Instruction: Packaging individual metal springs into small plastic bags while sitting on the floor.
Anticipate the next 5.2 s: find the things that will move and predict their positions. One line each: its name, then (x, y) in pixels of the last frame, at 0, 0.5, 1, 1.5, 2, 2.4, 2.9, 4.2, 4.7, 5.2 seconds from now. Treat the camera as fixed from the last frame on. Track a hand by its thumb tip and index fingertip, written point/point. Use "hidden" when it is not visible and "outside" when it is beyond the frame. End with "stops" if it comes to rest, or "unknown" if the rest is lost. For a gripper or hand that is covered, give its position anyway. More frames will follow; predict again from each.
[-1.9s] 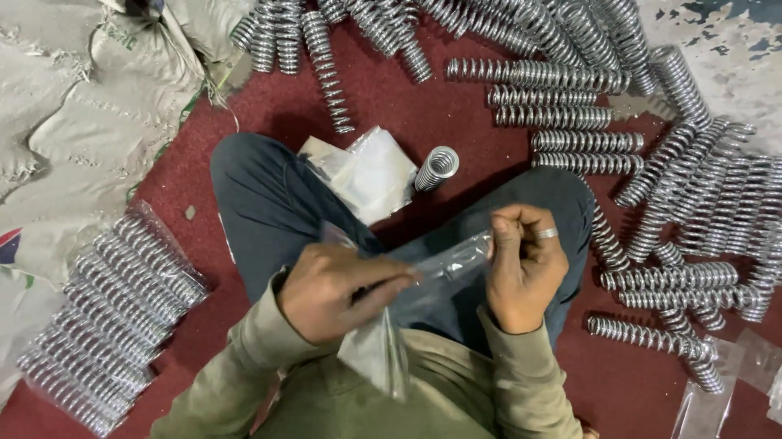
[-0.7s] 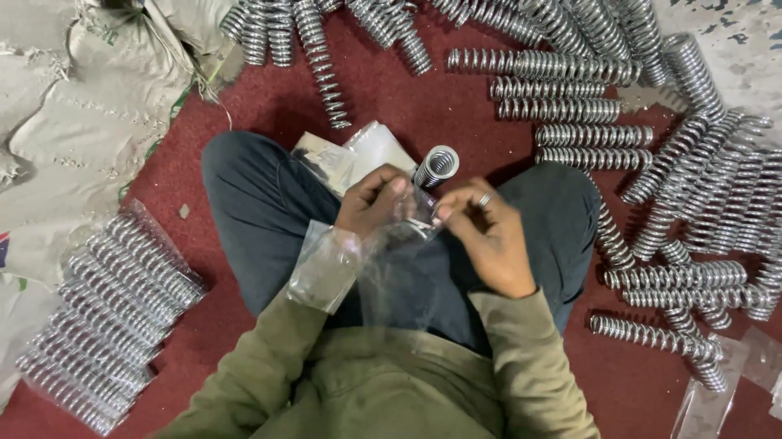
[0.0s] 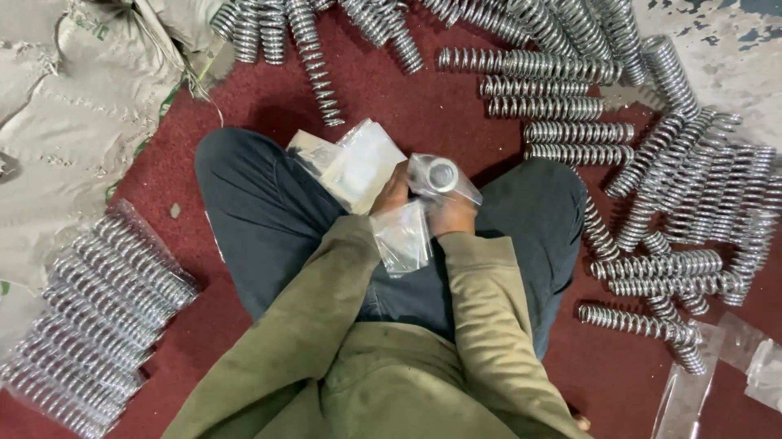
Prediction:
chrome coil spring: (434, 179) (437, 174) (437, 185) (135, 196) (184, 231) stops
chrome coil spring: (314, 63) (314, 63) (314, 63) (314, 63) (319, 70) (428, 133) (433, 155) stops
clear plastic bag: (442, 183) (437, 166) (436, 184) (136, 195) (183, 228) stops
clear plastic bag: (401, 238) (401, 294) (401, 294) (401, 294) (401, 294) (339, 245) (312, 191) (411, 207) (468, 182) (454, 137)
left hand: (422, 183)/(414, 161) (437, 219)/(433, 174) (456, 233)/(466, 180) (185, 236)/(102, 200) (370, 281)/(361, 231) (335, 235)/(320, 263) (247, 183)/(248, 184) (405, 167)/(409, 148) (424, 176)/(409, 118) (441, 171)/(420, 141)
right hand: (434, 198)/(439, 187) (444, 190)/(442, 182) (455, 203)/(461, 187) (441, 159)/(421, 139) (346, 107)/(318, 105) (421, 144)/(451, 120) (361, 268)/(370, 250) (446, 152)/(449, 149) (447, 187)/(469, 161) (442, 186)/(440, 160)

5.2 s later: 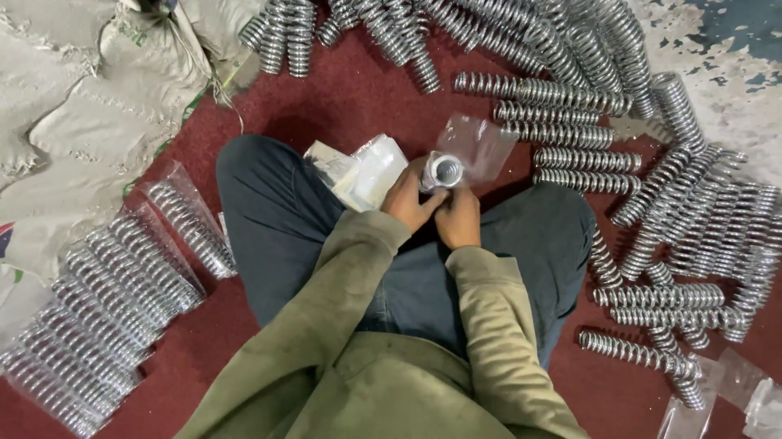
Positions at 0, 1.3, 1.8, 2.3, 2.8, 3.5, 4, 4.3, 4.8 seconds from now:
chrome coil spring: (192, 229) (192, 229) (192, 229) (144, 360) hidden hidden hidden hidden hidden
chrome coil spring: (442, 173) (194, 224) (194, 218) (159, 343) hidden hidden hidden hidden hidden
chrome coil spring: (572, 96) (572, 96) (568, 95) (565, 95) (561, 94) (460, 185) (424, 193) stops
clear plastic bag: (191, 226) (191, 226) (191, 226) (145, 360) hidden hidden hidden hidden hidden
clear plastic bag: (464, 156) (205, 214) (201, 211) (168, 342) hidden hidden hidden hidden hidden
clear plastic bag: hidden hidden hidden hidden hidden (363, 176) (386, 151) (413, 254) (410, 324)
row of bagged springs: (98, 320) (98, 320) (98, 320) (28, 382) (35, 405) outside stops
left hand: (449, 189)/(431, 157) (245, 252)/(171, 217) (224, 228)/(223, 213) (160, 308)/(152, 300) (120, 326)/(117, 304) (379, 154)/(356, 143) (367, 116)/(378, 112) (408, 209)/(403, 210) (417, 259)/(428, 254)
right hand: (448, 202)/(448, 177) (298, 345)/(283, 290) (356, 294)/(345, 268) (395, 275)/(384, 254) (530, 128)/(557, 75) (479, 199)/(474, 176) (389, 211)/(417, 149) (468, 195)/(452, 194) (454, 249)/(459, 256)

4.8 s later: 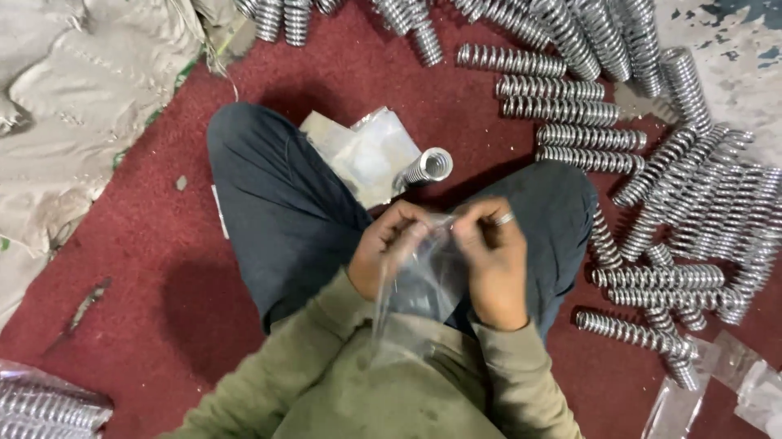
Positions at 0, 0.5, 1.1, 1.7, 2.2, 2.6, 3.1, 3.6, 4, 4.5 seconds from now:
chrome coil spring: (424, 169) (424, 169) (437, 134) (445, 202) (162, 205) (69, 369) stops
chrome coil spring: (510, 61) (510, 61) (510, 61) (510, 61) (510, 61) (511, 69) (463, 141) (439, 150) stops
clear plastic bag: (415, 287) (422, 178) (441, 122) (445, 202) (161, 205) (69, 367) stops
clear plastic bag: hidden hidden hidden hidden hidden hidden (368, 143) (410, 168) (427, 245) (404, 274)
left hand: (422, 227)/(433, 222) (416, 149)/(415, 155) (428, 179)/(414, 151) (464, 211)/(469, 183) (218, 256)/(142, 221) (152, 277)/(118, 259) (365, 125)/(360, 121) (427, 135)/(427, 128) (435, 219)/(438, 214) (433, 216)/(442, 221)
right hand: (461, 215)/(466, 222) (441, 156)/(439, 160) (421, 205)/(438, 168) (436, 201)/(449, 165) (394, 179)/(384, 164) (473, 85)/(485, 49) (450, 153)/(472, 128) (460, 126)/(465, 122) (463, 196)/(461, 201) (474, 198)/(475, 210)

